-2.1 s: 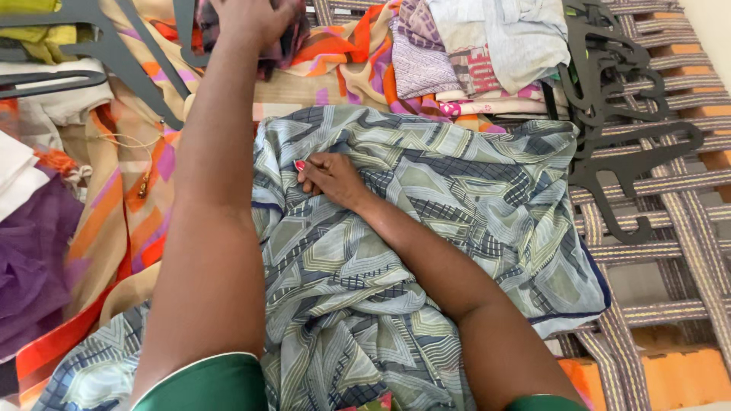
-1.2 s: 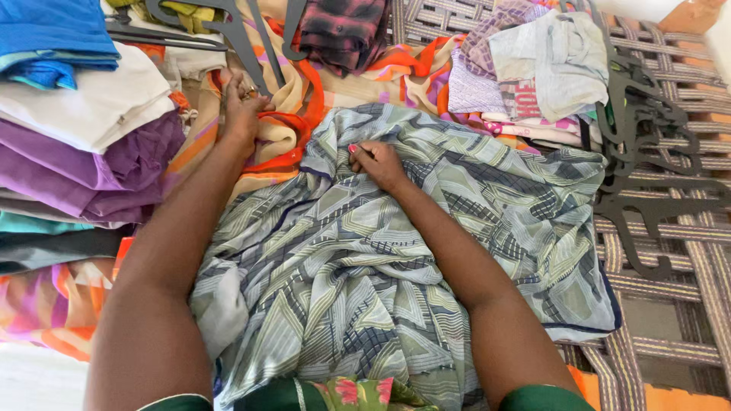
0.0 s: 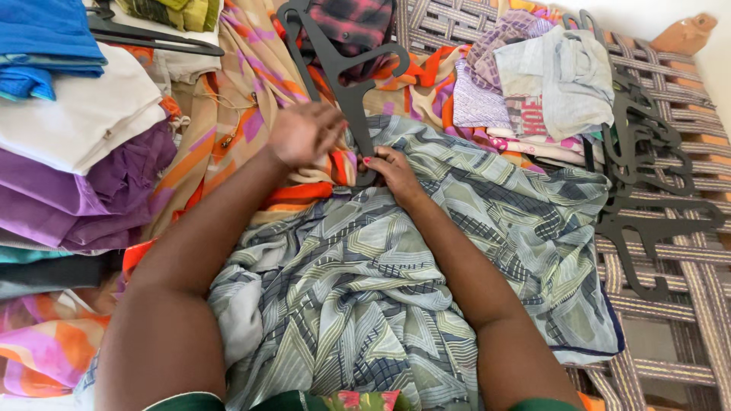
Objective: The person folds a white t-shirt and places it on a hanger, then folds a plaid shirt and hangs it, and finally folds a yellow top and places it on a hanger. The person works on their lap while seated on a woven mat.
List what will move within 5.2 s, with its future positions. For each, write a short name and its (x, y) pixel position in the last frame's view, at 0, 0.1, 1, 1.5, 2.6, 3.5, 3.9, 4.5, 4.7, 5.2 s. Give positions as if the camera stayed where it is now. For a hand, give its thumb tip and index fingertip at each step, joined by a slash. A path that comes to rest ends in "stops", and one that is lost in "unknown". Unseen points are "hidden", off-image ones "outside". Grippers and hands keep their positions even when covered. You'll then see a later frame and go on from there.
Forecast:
yellow-green blouse: (177, 11) (177, 11) (177, 11) (177, 11) (269, 17) (308, 36) (308, 36) (397, 104) (396, 102) (359, 314)
black plastic hanger: (340, 80) (342, 79) (343, 80) (342, 77) (344, 76) (374, 86) (434, 49) (500, 63) (505, 210) (505, 210)
black plastic hanger: (148, 35) (148, 35) (148, 35) (148, 35) hidden (223, 33) (184, 13) (460, 54) (443, 84) (405, 135)
folded white garment: (183, 59) (183, 59) (183, 59) (183, 59) (232, 45) (281, 208) stops
black slotted hanger: hidden hidden hidden hidden (190, 48) (229, 68) stops
orange and beige patterned cloth: (257, 126) (280, 144) (223, 205) stops
left hand: (340, 131)/(337, 123) (292, 92)/(285, 87) (165, 20)/(190, 37) (65, 8)/outside (290, 75)/(297, 60) (224, 58)/(191, 36) (199, 6)/outside (348, 74)/(369, 49) (346, 85)/(375, 66) (330, 217)/(334, 209)
right hand: (369, 160)/(363, 161) (372, 155)/(366, 159) (370, 155)/(363, 157) (366, 156)/(364, 162) (367, 158)/(368, 165) (402, 141)/(390, 140) (438, 129)/(428, 126) (489, 114)/(496, 86) (486, 104)/(511, 95) (471, 100)/(508, 97)

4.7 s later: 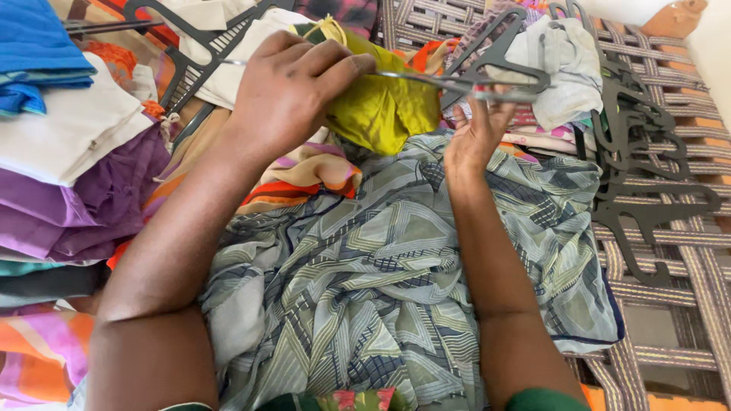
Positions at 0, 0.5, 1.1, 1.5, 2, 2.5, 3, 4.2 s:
yellow-green blouse: (377, 97) (344, 312) (344, 312) (344, 312) (344, 312) (334, 256) (346, 237) (369, 281)
black plastic hanger: (425, 79) (391, 129) (355, 208) (488, 214) (428, 233) (521, 188) (552, 175) (501, 189)
left hand: (331, 82)/(359, 62) (320, 216)/(324, 208) (325, 254)/(331, 230) (321, 233)/(319, 197) (338, 266)/(355, 233) (332, 238)/(327, 189) (301, 214)/(307, 194) (335, 279)/(334, 272)
right hand: (475, 100)/(500, 90) (459, 96)/(496, 92) (459, 236)/(462, 214) (503, 295)/(489, 288) (478, 301)/(468, 297) (527, 258)/(505, 260) (555, 234)/(598, 219) (443, 301)/(425, 303)

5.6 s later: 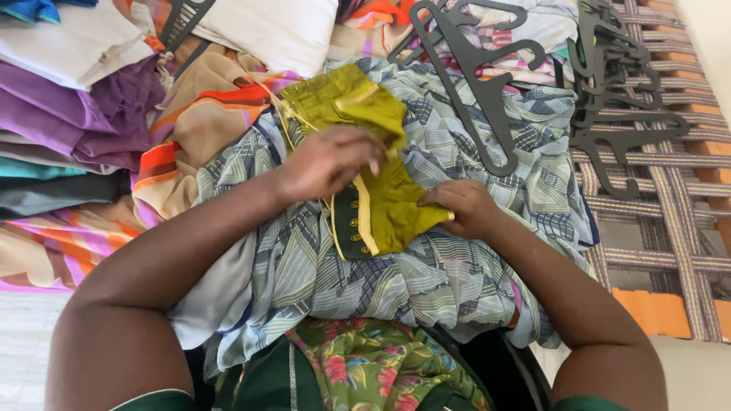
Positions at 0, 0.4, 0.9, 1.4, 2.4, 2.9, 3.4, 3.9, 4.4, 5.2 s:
yellow-green blouse: (363, 160) (357, 156) (367, 162) (340, 126) (365, 114) (366, 115) (364, 144) (363, 145) (362, 145) (369, 156)
left hand: (359, 167)/(373, 166) (374, 235)/(393, 220) (342, 166)/(357, 143) (253, 63)/(267, 57) (254, 94)/(242, 89) (274, 113)/(253, 120) (263, 150)/(235, 152) (278, 112)/(266, 122) (274, 137)/(289, 132) (350, 155)/(356, 124)
right hand: (430, 219)/(424, 203) (432, 226)/(421, 213) (445, 217)/(419, 196) (459, 165)/(433, 161) (520, 141)/(506, 132) (477, 162)/(487, 142) (507, 178)/(496, 175) (496, 156)/(493, 149) (480, 169)/(473, 139) (408, 202)/(414, 150)

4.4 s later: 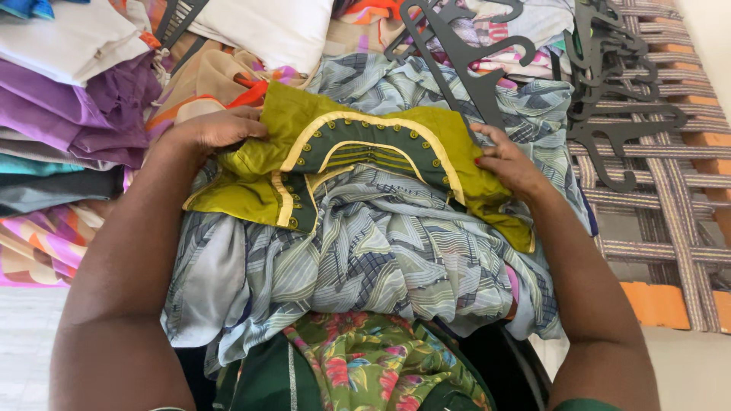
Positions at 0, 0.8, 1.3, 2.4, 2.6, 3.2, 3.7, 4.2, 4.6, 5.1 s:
yellow-green blouse: (360, 139) (366, 151) (381, 162) (407, 162) (434, 151) (419, 165) (416, 158) (431, 175) stops
left hand: (269, 132)/(285, 126) (347, 150)/(353, 118) (368, 181)/(361, 149) (353, 182)/(374, 164) (341, 164)/(360, 145) (378, 210)/(372, 178) (363, 189)/(367, 165) (371, 183)/(368, 161) (365, 198)/(395, 189) (390, 215)/(371, 183)
right hand: (479, 163)/(472, 133) (406, 197)/(412, 145) (385, 223)/(375, 181) (454, 152)/(463, 146) (515, 122)/(532, 117) (404, 214)/(399, 207) (399, 224)/(405, 186) (475, 181)/(481, 174) (482, 160)/(497, 153) (469, 155)/(483, 148)

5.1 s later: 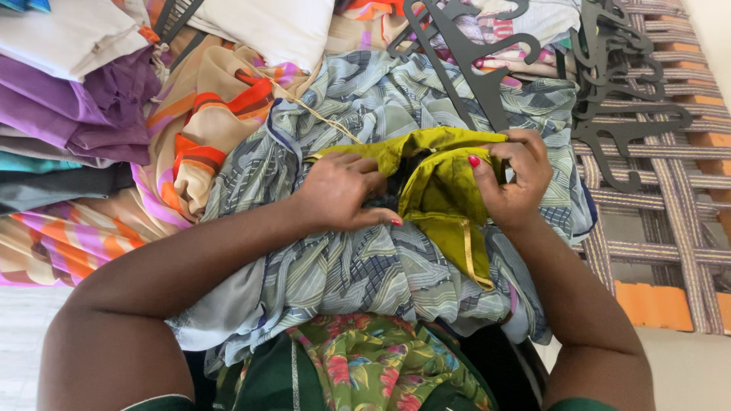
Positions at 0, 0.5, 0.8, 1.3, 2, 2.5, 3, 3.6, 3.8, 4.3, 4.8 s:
yellow-green blouse: (432, 177) (383, 153) (384, 168) (388, 162) (355, 148) (398, 163) (406, 160) (410, 161) (401, 164) (415, 170) (406, 162)
left hand: (394, 219)/(376, 186) (332, 108)/(314, 105) (338, 162)/(375, 132) (352, 211)/(367, 191) (394, 220)/(409, 199) (329, 167)/(346, 140) (335, 166)/(346, 144) (330, 154)/(338, 138) (331, 141)/(336, 120) (325, 178)/(325, 158) (304, 102)/(297, 94)
right hand: (475, 160)/(489, 153) (473, 175)/(478, 172) (445, 177)/(445, 170) (450, 176)/(443, 167) (393, 228)/(394, 206) (476, 176)/(467, 171) (490, 171)/(482, 167) (503, 163)/(500, 155) (506, 152)/(522, 133) (522, 140)/(535, 126) (508, 139)/(514, 130)

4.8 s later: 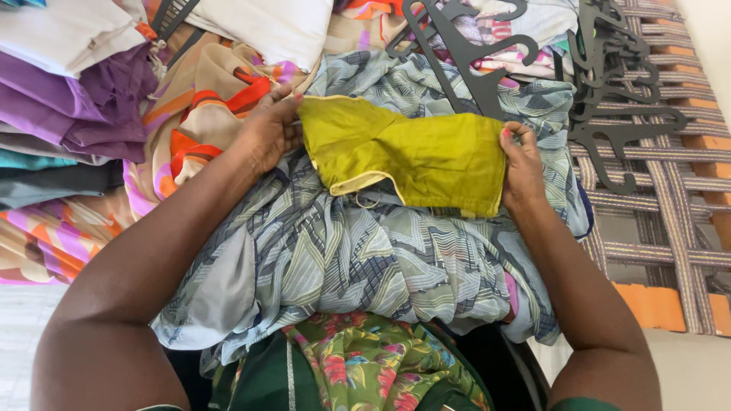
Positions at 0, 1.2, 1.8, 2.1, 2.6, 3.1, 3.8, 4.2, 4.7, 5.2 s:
yellow-green blouse: (402, 158) (418, 113) (419, 78) (394, 159) (393, 156) (387, 172) (382, 172) stops
left hand: (299, 96)/(291, 88) (292, 101)/(304, 63) (287, 78)/(302, 68) (270, 168)/(283, 175) (317, 161)/(315, 128) (316, 222)/(319, 221) (304, 149)/(299, 138) (267, 109)/(280, 80) (194, 50)/(189, 41) (362, 74)/(397, 65)
right hand: (503, 134)/(509, 125) (496, 145)/(532, 113) (518, 133)/(565, 89) (482, 166)/(471, 172) (469, 162)/(457, 156) (452, 172)/(442, 162) (440, 179)/(443, 135) stops

